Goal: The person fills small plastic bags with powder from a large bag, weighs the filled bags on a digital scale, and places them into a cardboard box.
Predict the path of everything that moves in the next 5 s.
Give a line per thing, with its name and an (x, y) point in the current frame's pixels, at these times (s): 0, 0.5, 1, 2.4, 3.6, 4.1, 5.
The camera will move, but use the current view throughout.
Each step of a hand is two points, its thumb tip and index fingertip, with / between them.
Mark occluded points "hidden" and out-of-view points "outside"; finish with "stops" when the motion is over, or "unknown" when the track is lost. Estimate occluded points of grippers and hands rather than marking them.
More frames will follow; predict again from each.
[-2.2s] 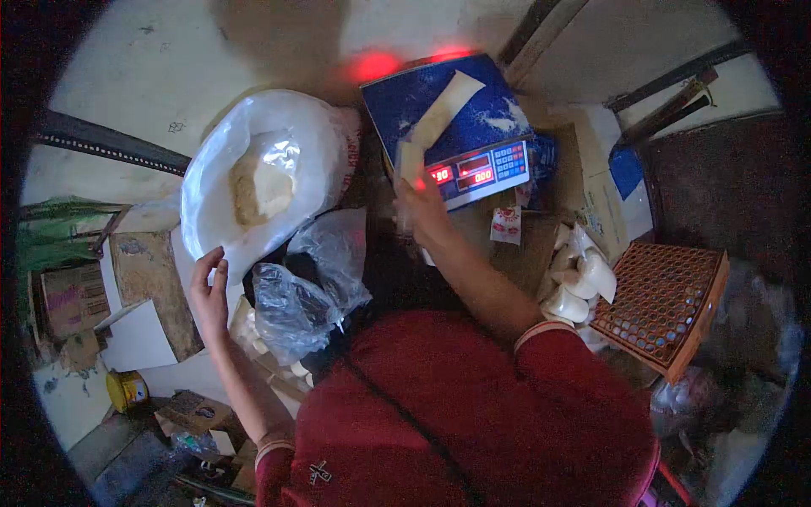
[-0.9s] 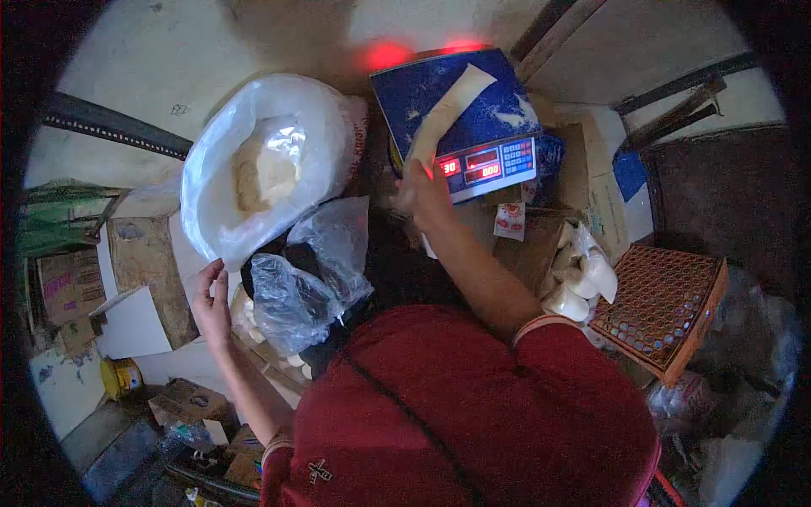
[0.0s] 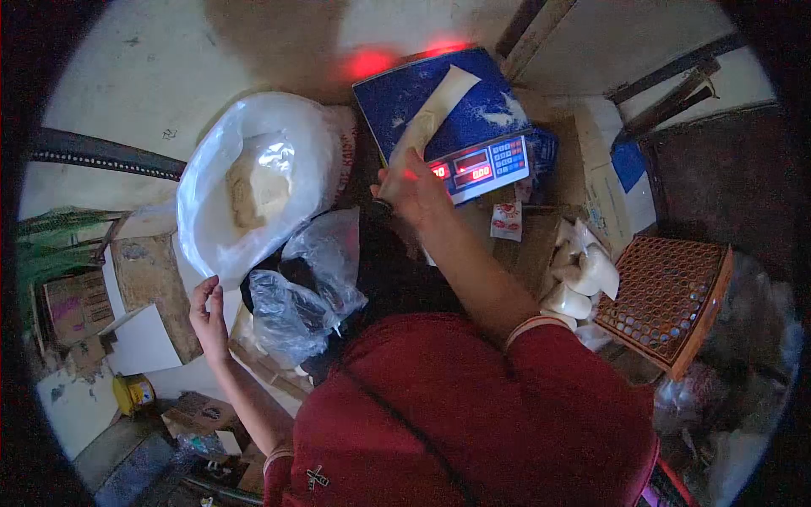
clear cut-bottle scoop with black cap: (398, 171) (400, 176) (389, 178) (388, 177) (383, 172) (489, 187) (501, 168)
small clear plastic powder bag: (441, 104) (441, 104) (441, 104) (441, 104) (441, 104) (436, 111) (457, 71)
left hand: (216, 291)/(214, 280) (216, 290)/(215, 280) (216, 296)/(215, 285) (221, 289)/(220, 279) (219, 285)/(218, 275) (405, 150)/(393, 134) (454, 52)/(439, 53)
right hand: (413, 148)/(398, 154) (407, 159)/(397, 163) (377, 194)/(393, 171) (409, 149)/(388, 154) (378, 185)/(383, 173) (480, 202)/(494, 180) (494, 184)/(512, 156)

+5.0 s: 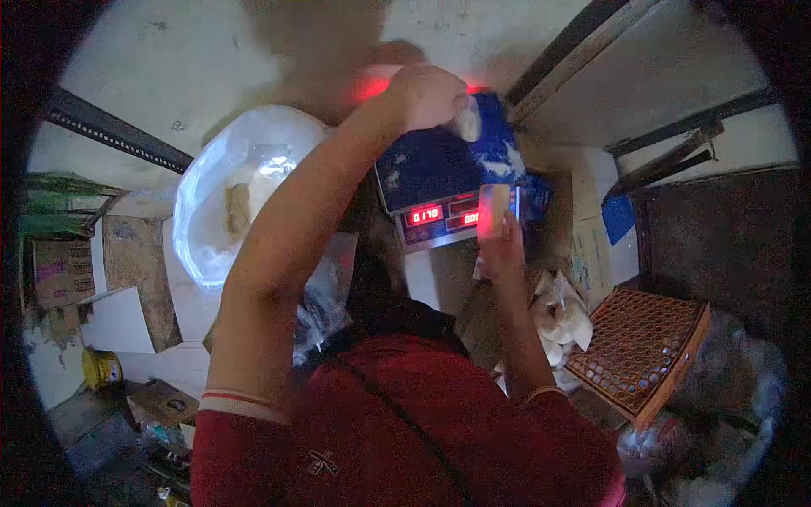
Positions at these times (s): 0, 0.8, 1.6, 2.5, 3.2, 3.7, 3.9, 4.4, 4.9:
clear cut-bottle scoop with black cap: (493, 219) (505, 98) (508, 72) (547, 178) (477, 226) (479, 243) (482, 249) (404, 226) (261, 191)
small clear plastic powder bag: (466, 119) (435, 139) (426, 140) (481, 98) (452, 134) (445, 146) stops
left hand: (467, 105)/(452, 102) (449, 104)/(434, 103) (443, 101)/(443, 91) (489, 63)/(486, 62) (440, 143)/(433, 148) (398, 165)/(394, 159) (273, 193)/(278, 180) (209, 371)/(212, 362) (215, 343)/(219, 336)
right hand: (484, 235)/(505, 209) (522, 122)/(521, 87) (500, 94)/(462, 62) (557, 196)/(562, 163) (479, 249)/(483, 214) (479, 266)/(485, 231) (480, 270)/(490, 239) (379, 259)/(386, 220) (246, 212)/(243, 181)

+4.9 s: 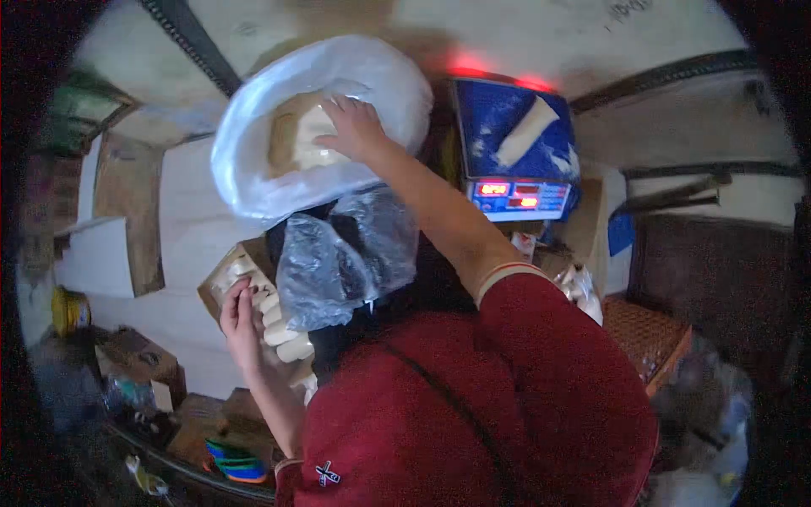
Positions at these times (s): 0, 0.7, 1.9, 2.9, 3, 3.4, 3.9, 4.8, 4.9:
small clear plastic powder bag: (527, 132) (534, 125) (203, 336) (229, 293) stops
small clear plastic powder bag: hidden hidden hidden hidden hidden hidden (314, 118) (300, 119) (298, 122)
left hand: (247, 289)/(251, 281) (256, 295)/(258, 281) (199, 336)/(192, 330) (239, 291)/(235, 292) (240, 297)/(235, 298) (246, 314)/(235, 308) (226, 297)/(217, 287) (272, 126)/(279, 125) (273, 126)/(282, 126)
right hand: (320, 138)/(327, 103) (515, 153)/(508, 140) (202, 333)/(190, 327) (342, 136)/(337, 105) (355, 124)/(350, 87) (342, 139)/(332, 128) (313, 138)/(309, 138) (299, 96)/(291, 99) (296, 100)/(289, 103)

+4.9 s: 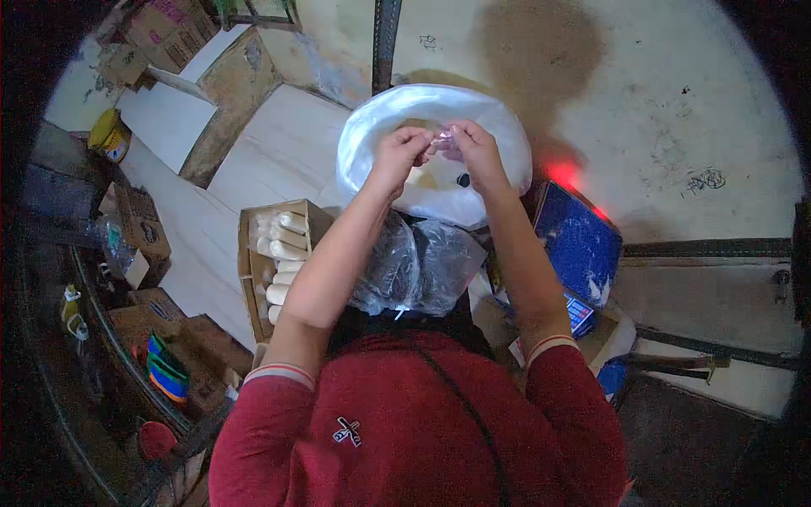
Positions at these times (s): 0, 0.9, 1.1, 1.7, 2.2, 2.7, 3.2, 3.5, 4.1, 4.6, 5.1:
clear cut-bottle scoop with black cap: (450, 170) hidden hidden hidden (440, 164) (423, 143) (431, 174) (415, 166) (456, 150) (474, 137) (465, 139)
small clear plastic powder bag: (444, 143) (430, 147) (429, 150) (424, 153) (289, 185) (273, 199) (272, 174) (267, 163) (411, 154) (433, 162) (428, 164)
left hand: (428, 134)/(431, 138) (430, 156)/(422, 155) (424, 151)/(413, 151) (408, 149)/(412, 146) (246, 204)/(254, 192) (241, 215)/(248, 201) (237, 204)/(243, 177) (233, 193)/(240, 167) (408, 145)/(420, 134) (441, 145)/(447, 120) (431, 149)/(440, 120)
right hand: (452, 128)/(443, 125) (432, 145)/(432, 144) (439, 146)/(441, 147) (425, 146)/(430, 139) (443, 172)/(445, 169) (420, 140)/(422, 139) (433, 168)/(433, 170) (421, 165)/(420, 163) (469, 165)/(479, 143) (485, 154)/(491, 133) (474, 154)/(478, 134)

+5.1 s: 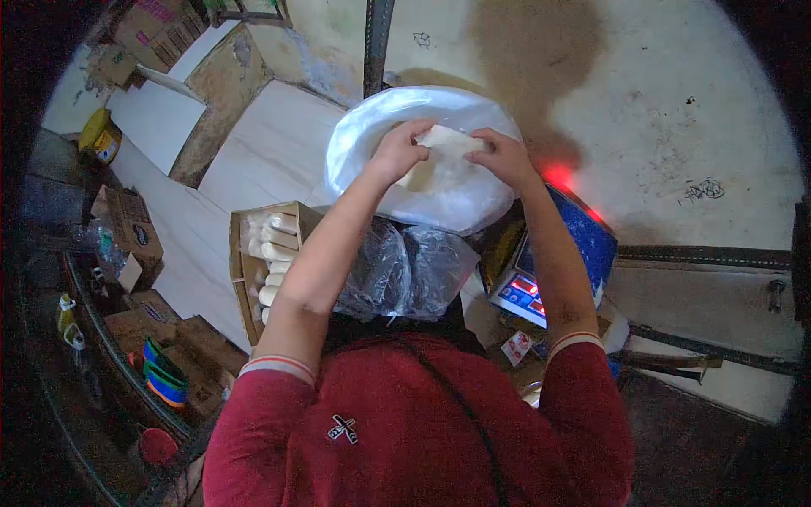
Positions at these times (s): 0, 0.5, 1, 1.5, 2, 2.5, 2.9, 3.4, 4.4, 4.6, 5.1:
clear cut-bottle scoop with black cap: (459, 143) (469, 138) (462, 104) (455, 91) (506, 116) (445, 175) (416, 185) (422, 165) (443, 138) (434, 157) (426, 175)
small clear plastic powder bag: (421, 170) (422, 167) (415, 160) (410, 153) (398, 148) (382, 117) (379, 119) (386, 132) (401, 162) (400, 169) (399, 178)
left hand: (424, 155)/(434, 124) (424, 150)/(433, 121) (428, 141)/(435, 115) (421, 125)/(433, 107) (400, 133)/(405, 130) (368, 101)/(381, 92) (367, 99)/(381, 90) (382, 118)/(395, 105) (407, 142)/(419, 118) (405, 157)/(421, 132) (397, 172)/(407, 152)
right hand: (469, 160)/(473, 139) (468, 146)/(469, 127) (450, 115)/(447, 112) (441, 103)/(433, 97) (481, 117)/(477, 111) (433, 178)/(433, 176) (402, 189)/(397, 176) (426, 169)/(425, 151) (450, 151)/(449, 125) (436, 172)/(432, 141) (418, 171)/(410, 160)

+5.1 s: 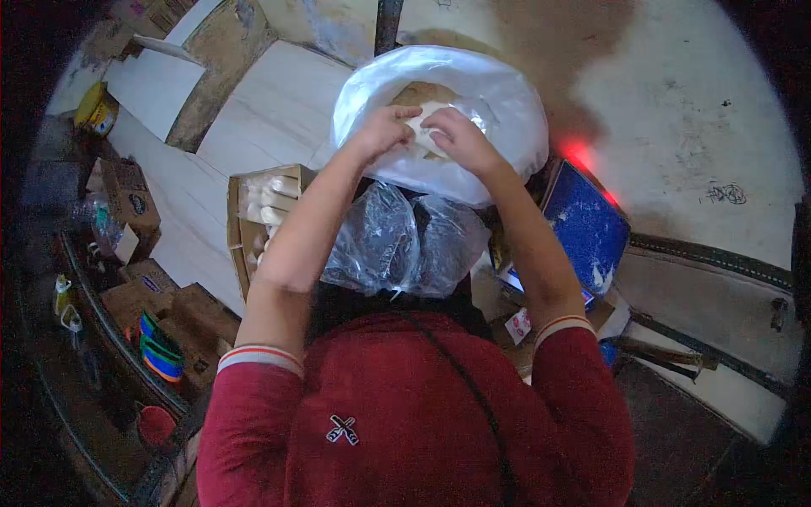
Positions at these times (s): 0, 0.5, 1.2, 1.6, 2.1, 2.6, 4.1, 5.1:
clear cut-bottle scoop with black cap: (440, 141) (454, 142) (454, 142) (454, 142) (454, 142) (454, 142) (485, 91) (538, 96)
small clear plastic powder bag: (412, 142) (411, 142) (421, 137) (424, 135) (433, 139) (429, 136) (437, 134) (421, 110)
left hand: (410, 136)/(422, 115) (409, 136)/(423, 114) (415, 133)/(427, 112) (413, 134)/(426, 112) (417, 131)/(428, 110) (414, 126)/(422, 109) (447, 118)/(459, 97) (419, 94)/(431, 73)
right hand: (434, 136)/(426, 124) (431, 135)/(421, 127) (444, 123)/(441, 116) (448, 123)/(445, 115) (533, 180)/(534, 172) (633, 393)/(641, 394) (476, 110)/(477, 103) (511, 101)/(508, 80)

